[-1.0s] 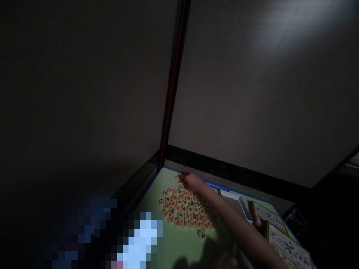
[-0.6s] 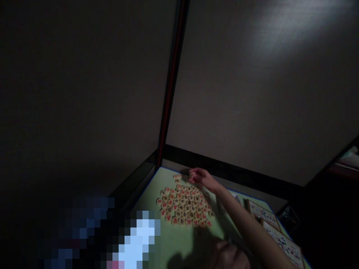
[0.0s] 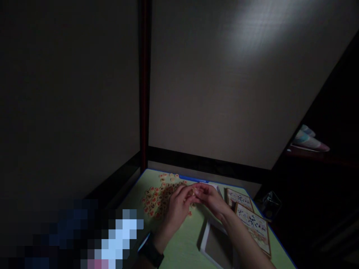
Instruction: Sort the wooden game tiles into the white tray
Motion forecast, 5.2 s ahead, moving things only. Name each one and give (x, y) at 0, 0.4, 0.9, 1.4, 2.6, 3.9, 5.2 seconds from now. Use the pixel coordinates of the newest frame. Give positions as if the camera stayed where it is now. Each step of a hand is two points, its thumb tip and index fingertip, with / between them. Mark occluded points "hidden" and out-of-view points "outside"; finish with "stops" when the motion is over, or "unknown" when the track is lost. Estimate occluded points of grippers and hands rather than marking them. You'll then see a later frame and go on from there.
round wooden tile: (196, 191) (197, 186) (197, 187) (196, 192) (184, 192) hidden hidden
left hand: (192, 197)/(196, 189) (187, 191)/(186, 184) (160, 173)/(160, 175) unknown
right hand: (194, 192)/(190, 188) (197, 189)/(194, 183) (197, 187)/(196, 187) (197, 193)/(196, 190) (191, 200)/(185, 191) (173, 176)/(170, 175) (167, 179)/(165, 179)

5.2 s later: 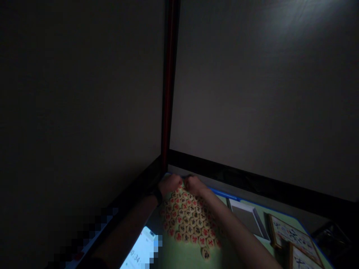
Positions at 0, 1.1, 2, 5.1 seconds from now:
left hand: (178, 185)/(180, 188) (179, 187)/(182, 189) (210, 202)/(210, 204) outside/(229, 267)
right hand: (188, 187)/(185, 188) (196, 191)/(191, 192) unknown

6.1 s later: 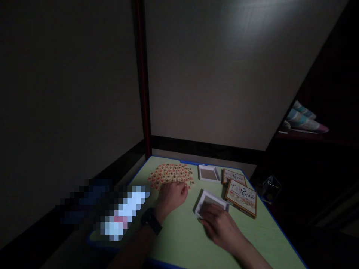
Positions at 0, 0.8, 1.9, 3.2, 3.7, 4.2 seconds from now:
white shallow tray: (210, 208) (195, 229) (200, 226) stops
left hand: (184, 188)/(183, 192) (191, 199)/(190, 205) (181, 195)/(178, 192) (196, 209)/(194, 211) (197, 208)/(195, 208) (198, 207)/(196, 208)
right hand: (201, 222)/(197, 221) (203, 206)/(202, 211) (203, 207)/(202, 211) (187, 170)/(185, 172) (177, 165)/(174, 165) (178, 164)/(176, 164)

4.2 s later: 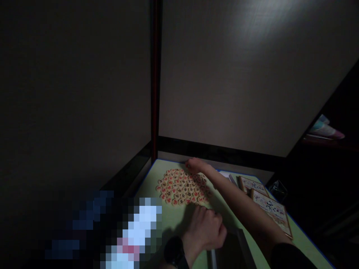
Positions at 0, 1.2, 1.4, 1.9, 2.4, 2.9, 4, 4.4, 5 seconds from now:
round wooden tile: hidden hidden hidden (223, 209) (223, 205) (224, 211) (214, 232) (215, 231) hidden
round wooden tile: hidden hidden hidden hidden (227, 205) hidden hidden (220, 219) (213, 228)
left hand: (223, 227)/(217, 226) (219, 221)/(216, 222) (209, 200)/(213, 207) (223, 202)/(219, 205) (223, 209)/(218, 199) (223, 218)/(218, 206) (205, 212)/(207, 220) (204, 214)/(207, 223) (205, 213)/(207, 225)
right hand: (189, 170)/(186, 170) (189, 175)/(186, 172) (196, 174)/(190, 171) (222, 213)/(218, 208) (225, 208)/(223, 203) (224, 217)/(221, 203) (219, 237)/(211, 233) (220, 226)/(217, 223) (213, 235)/(209, 228)

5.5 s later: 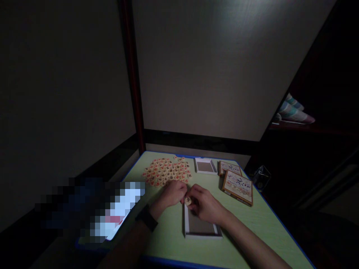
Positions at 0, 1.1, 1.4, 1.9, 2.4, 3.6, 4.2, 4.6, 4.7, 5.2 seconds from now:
round wooden tile: hidden hidden hidden hidden hidden (187, 183) (189, 185) (190, 185) (196, 182) (190, 199)
left hand: (183, 190)/(184, 199) (193, 209)/(193, 197) (193, 209)/(194, 200) (194, 210)/(196, 199) (195, 210)/(196, 199) (189, 176)/(189, 179) (191, 179)/(187, 180) (191, 177)/(186, 180) (190, 178)/(186, 182) (188, 206)/(190, 201)
right hand: (194, 207)/(185, 203) (200, 171)/(198, 172) (188, 161)/(184, 161) (184, 163)/(181, 164) (188, 162)/(183, 164) (194, 184)/(191, 177) (192, 189)/(189, 183) (194, 188)/(189, 182) (197, 187)/(193, 184) (198, 208)/(190, 201)

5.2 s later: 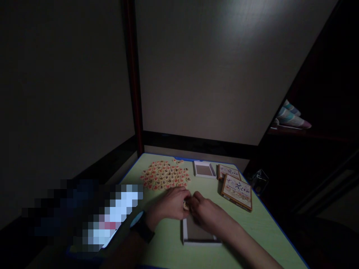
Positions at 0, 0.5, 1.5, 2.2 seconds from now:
left hand: (186, 211)/(188, 205) (189, 210)/(189, 205) (195, 212)/(191, 206) (194, 211)/(193, 203)
right hand: (197, 213)/(188, 206) (196, 211)/(187, 203) (199, 184)/(195, 183) (190, 172)/(185, 168)

